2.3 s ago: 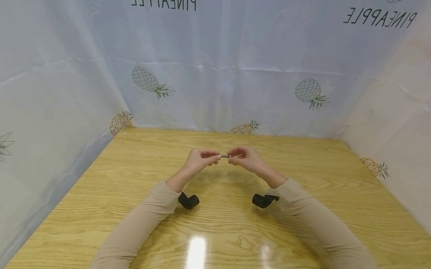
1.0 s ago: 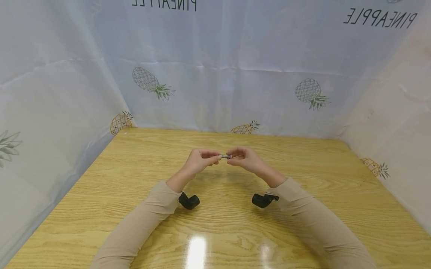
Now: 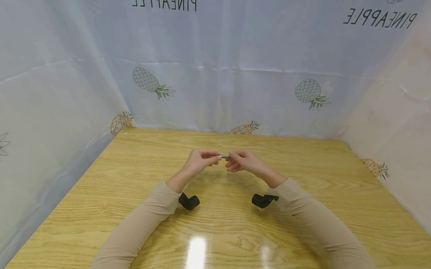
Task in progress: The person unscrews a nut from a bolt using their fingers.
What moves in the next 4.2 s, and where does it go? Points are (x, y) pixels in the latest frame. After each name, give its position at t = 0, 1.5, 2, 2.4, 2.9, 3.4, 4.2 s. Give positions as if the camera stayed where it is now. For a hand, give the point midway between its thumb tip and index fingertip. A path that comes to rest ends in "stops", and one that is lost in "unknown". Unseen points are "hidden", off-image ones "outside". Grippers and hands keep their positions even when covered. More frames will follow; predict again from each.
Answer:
small silver hex nut: (230, 158) (229, 158) (230, 157) (231, 157) (229, 158) (231, 157) (238, 161)
right hand: (227, 157) (227, 157) (227, 159) (226, 158) (227, 158) (228, 159) (235, 163)

